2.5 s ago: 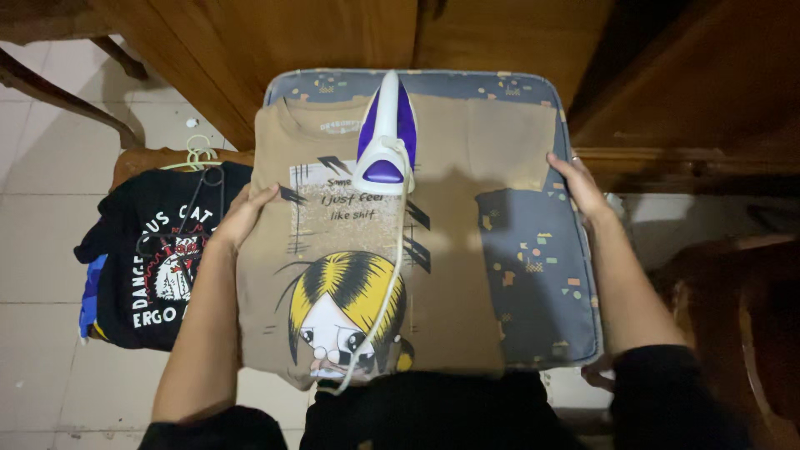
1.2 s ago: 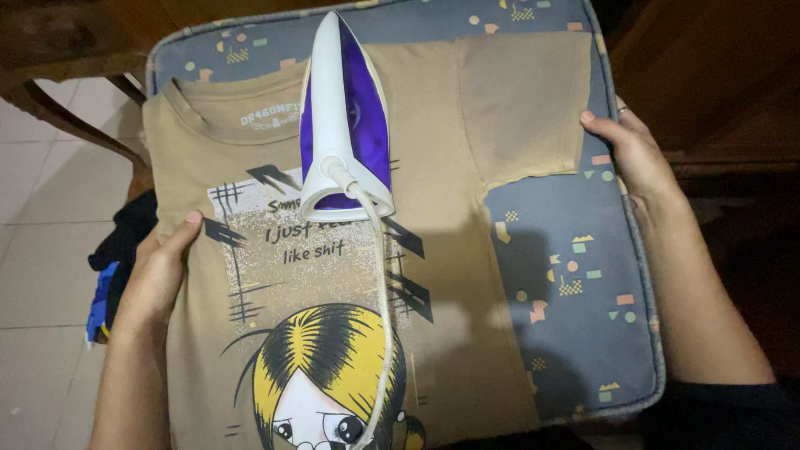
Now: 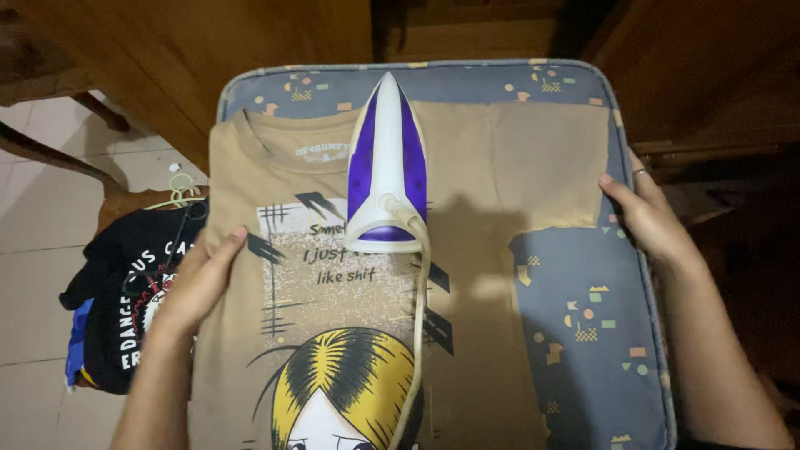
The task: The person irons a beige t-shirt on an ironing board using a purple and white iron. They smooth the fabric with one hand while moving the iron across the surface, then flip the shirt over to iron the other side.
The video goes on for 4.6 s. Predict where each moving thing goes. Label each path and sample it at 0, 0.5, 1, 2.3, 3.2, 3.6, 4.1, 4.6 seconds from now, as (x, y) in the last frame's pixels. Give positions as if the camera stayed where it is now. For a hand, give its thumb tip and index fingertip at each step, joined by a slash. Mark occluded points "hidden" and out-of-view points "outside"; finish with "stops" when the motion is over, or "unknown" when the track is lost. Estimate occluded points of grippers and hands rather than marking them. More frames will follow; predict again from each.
purple and white iron: (388, 169) (388, 169) (364, 187) (353, 197) (413, 213) (432, 185) (468, 174) (479, 162)
beige printed t-shirt: (356, 300) (348, 318) stops
blue patterned ironing board: (431, 269) (420, 285) stops
left hand: (241, 229)/(237, 217) (321, 163)/(326, 127) (329, 165)/(331, 131) (317, 172)/(318, 127) (324, 161)/(314, 110) (387, 143)/(398, 92) (394, 147)/(397, 98) (394, 147)/(396, 99)
right hand: (605, 179)/(618, 147) (395, 181)/(395, 137) (387, 207)/(391, 143) (370, 206)/(372, 153) (443, 220)/(438, 167) (471, 191)/(463, 140) (507, 172)/(507, 133) (516, 162)/(511, 123)

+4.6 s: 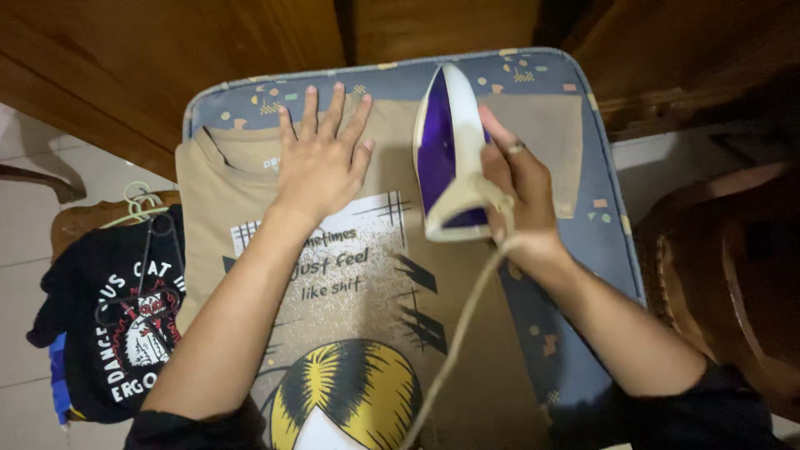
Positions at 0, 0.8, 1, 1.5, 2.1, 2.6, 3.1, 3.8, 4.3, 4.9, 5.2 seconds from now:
purple and white iron: (451, 155) (393, 173) (397, 155) (350, 156) (337, 175) (329, 188) (308, 189) (298, 187) (304, 199) (315, 188) (347, 188)
left hand: (369, 146)/(366, 98) (356, 145)/(358, 101) (354, 142)/(355, 96) (306, 170)/(298, 127) (301, 172)/(299, 132) (284, 170)/(271, 127) (276, 167)/(269, 127) (270, 170)/(266, 131) (272, 169)/(267, 129) (277, 168)/(269, 131) (289, 172)/(262, 129)
right hand: (486, 153)/(478, 115) (420, 160)/(410, 123) (423, 141)/(423, 104) (375, 139)/(372, 94) (358, 159)/(351, 123) (355, 180)/(346, 139) (329, 186)/(325, 147) (323, 177)/(314, 139) (327, 192)/(318, 151) (342, 179)/(339, 135) (386, 185)/(376, 147)

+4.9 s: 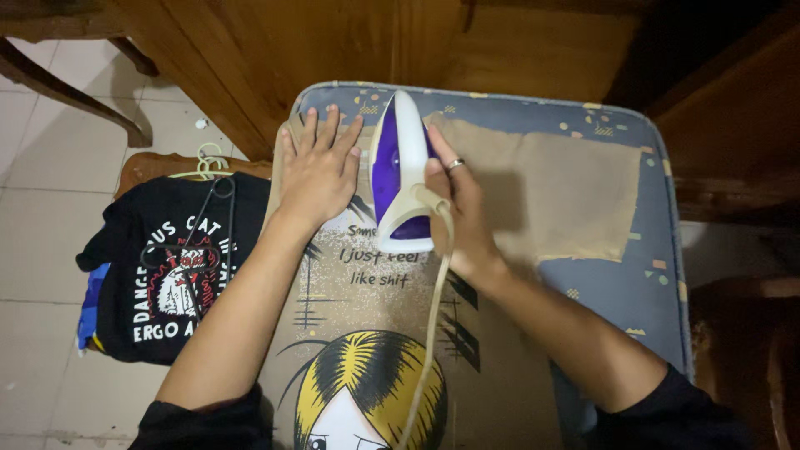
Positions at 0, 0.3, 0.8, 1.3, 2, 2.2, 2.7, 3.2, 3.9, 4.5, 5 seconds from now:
purple and white iron: (402, 175) (430, 183) (471, 169) (508, 162) (394, 189) (376, 197) (417, 196) (510, 203) (546, 256) stops
beige printed t-shirt: (380, 302) (380, 302) (380, 302) (380, 302) (380, 302) (380, 302) (407, 292) (482, 291) (518, 295) (534, 296) (527, 305)
left hand: (360, 152)/(360, 117) (370, 158)/(355, 115) (414, 149)/(425, 102) (434, 155)/(441, 110) (358, 172)/(363, 137) (331, 212)/(335, 175) (379, 206)/(380, 170) (472, 206)/(469, 167) (439, 234)/(443, 192) (473, 298)/(477, 237) (489, 375)/(508, 342)
right hand: (430, 172)/(432, 133) (468, 186)/(462, 151) (513, 158)/(498, 128) (541, 153)/(529, 120) (410, 180)/(402, 137) (412, 168)/(389, 149) (484, 220)/(492, 171) (568, 228)/(581, 177) (650, 268)/(687, 230) (703, 274)/(705, 256) (656, 330)/(704, 295)

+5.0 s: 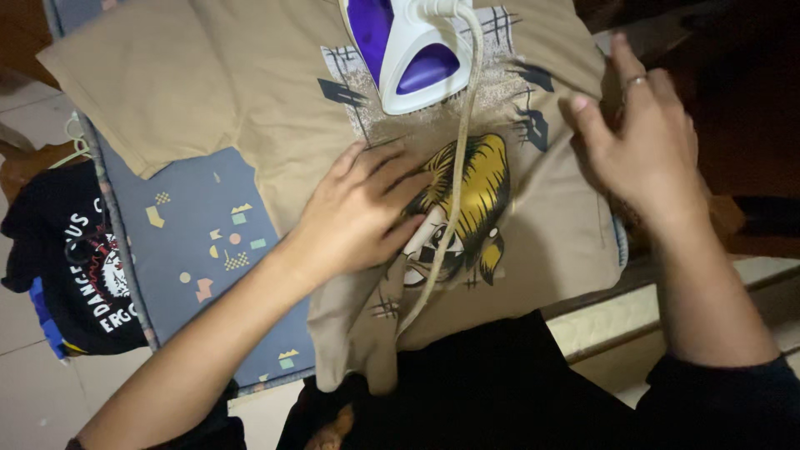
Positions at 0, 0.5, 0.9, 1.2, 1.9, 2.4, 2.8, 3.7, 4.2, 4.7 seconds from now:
purple and white iron: (402, 31) (402, 31) (402, 31) (402, 31) (402, 31) (402, 31) (402, 31) (402, 31) (402, 31) outside
beige printed t-shirt: (438, 135) (437, 137) (446, 136) (455, 140) (448, 129) (455, 131) (458, 130) (453, 130) (449, 106) (449, 106)
left hand: (419, 221)/(426, 178) (446, 214)/(459, 162) (447, 224)/(457, 164) (444, 264)/(457, 194) (285, 17)/outside (238, 34)/outside (278, 16)/outside (347, 11)/outside outside outside
right hand: (575, 103)/(616, 43) (545, 158)/(612, 87) (634, 137)/(641, 123) (634, 188)/(652, 156) unknown

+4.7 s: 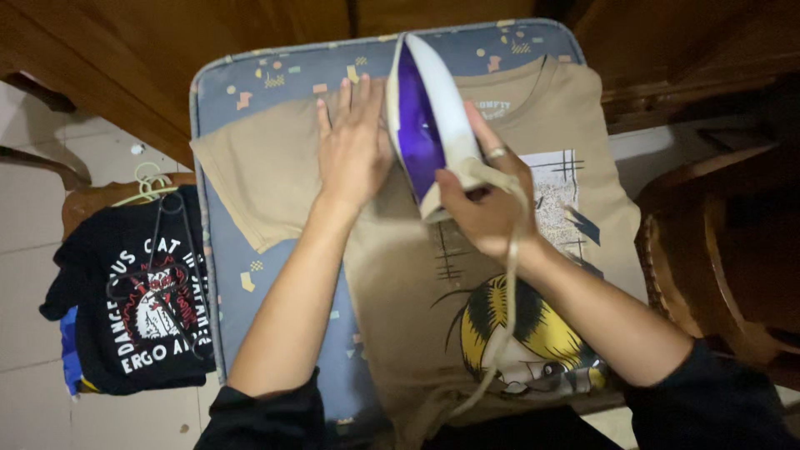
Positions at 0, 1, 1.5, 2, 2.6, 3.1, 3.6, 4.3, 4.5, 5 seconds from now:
purple and white iron: (430, 127) (473, 126) (487, 115) (405, 120) (370, 143) (360, 156) (352, 136) (363, 163) (357, 141) (366, 140)
left hand: (375, 132)/(375, 84) (394, 138)/(384, 86) (388, 134)/(379, 83) (329, 142)/(314, 99) (313, 137)/(301, 103) (314, 137)/(305, 96) (314, 140)/(303, 99) (316, 138)/(307, 99) (314, 138)/(307, 100) (321, 137)/(304, 95)
right hand: (445, 180)/(472, 107) (483, 152)/(510, 87) (491, 134)/(517, 68) (411, 144)/(427, 73) (375, 167)/(390, 96) (365, 168)/(369, 95) (364, 152)/(365, 93) (374, 179)/(381, 115) (367, 156)/(375, 96) (377, 160)/(390, 98)

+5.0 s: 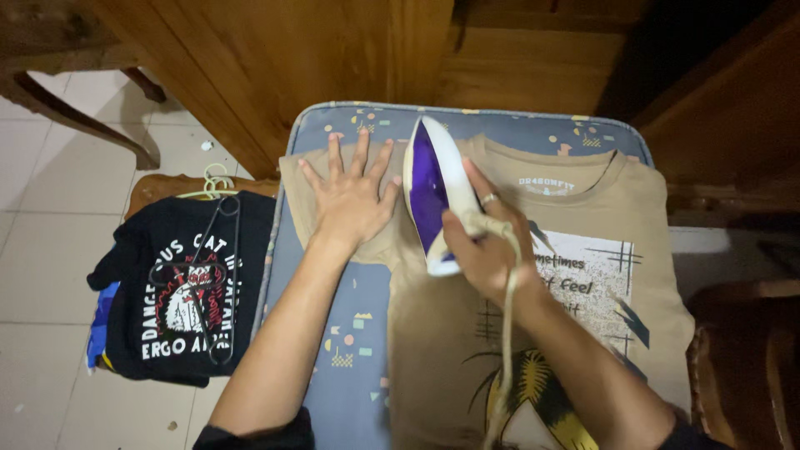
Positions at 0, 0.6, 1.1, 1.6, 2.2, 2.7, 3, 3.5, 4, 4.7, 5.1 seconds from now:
purple and white iron: (440, 196) (483, 205) (473, 203) (441, 208) (433, 204) (421, 217) (419, 221) (420, 213) (418, 211) (411, 198) (408, 195)
left hand: (395, 181)/(389, 141) (404, 189)/(388, 143) (404, 190)/(387, 142) (388, 180)/(387, 144) (384, 177)/(379, 140) (371, 185)/(363, 148) (371, 193)/(364, 162) (372, 194)/(366, 162) stops
right hand: (451, 220)/(473, 166) (497, 223)/(510, 166) (483, 230)/(509, 169) (455, 234)/(472, 172) (445, 229)/(458, 167) (431, 231)/(438, 170) (423, 229)/(427, 172) (436, 230)/(443, 174) (426, 230)/(441, 172) (412, 213)/(428, 159) (412, 210)/(428, 155)

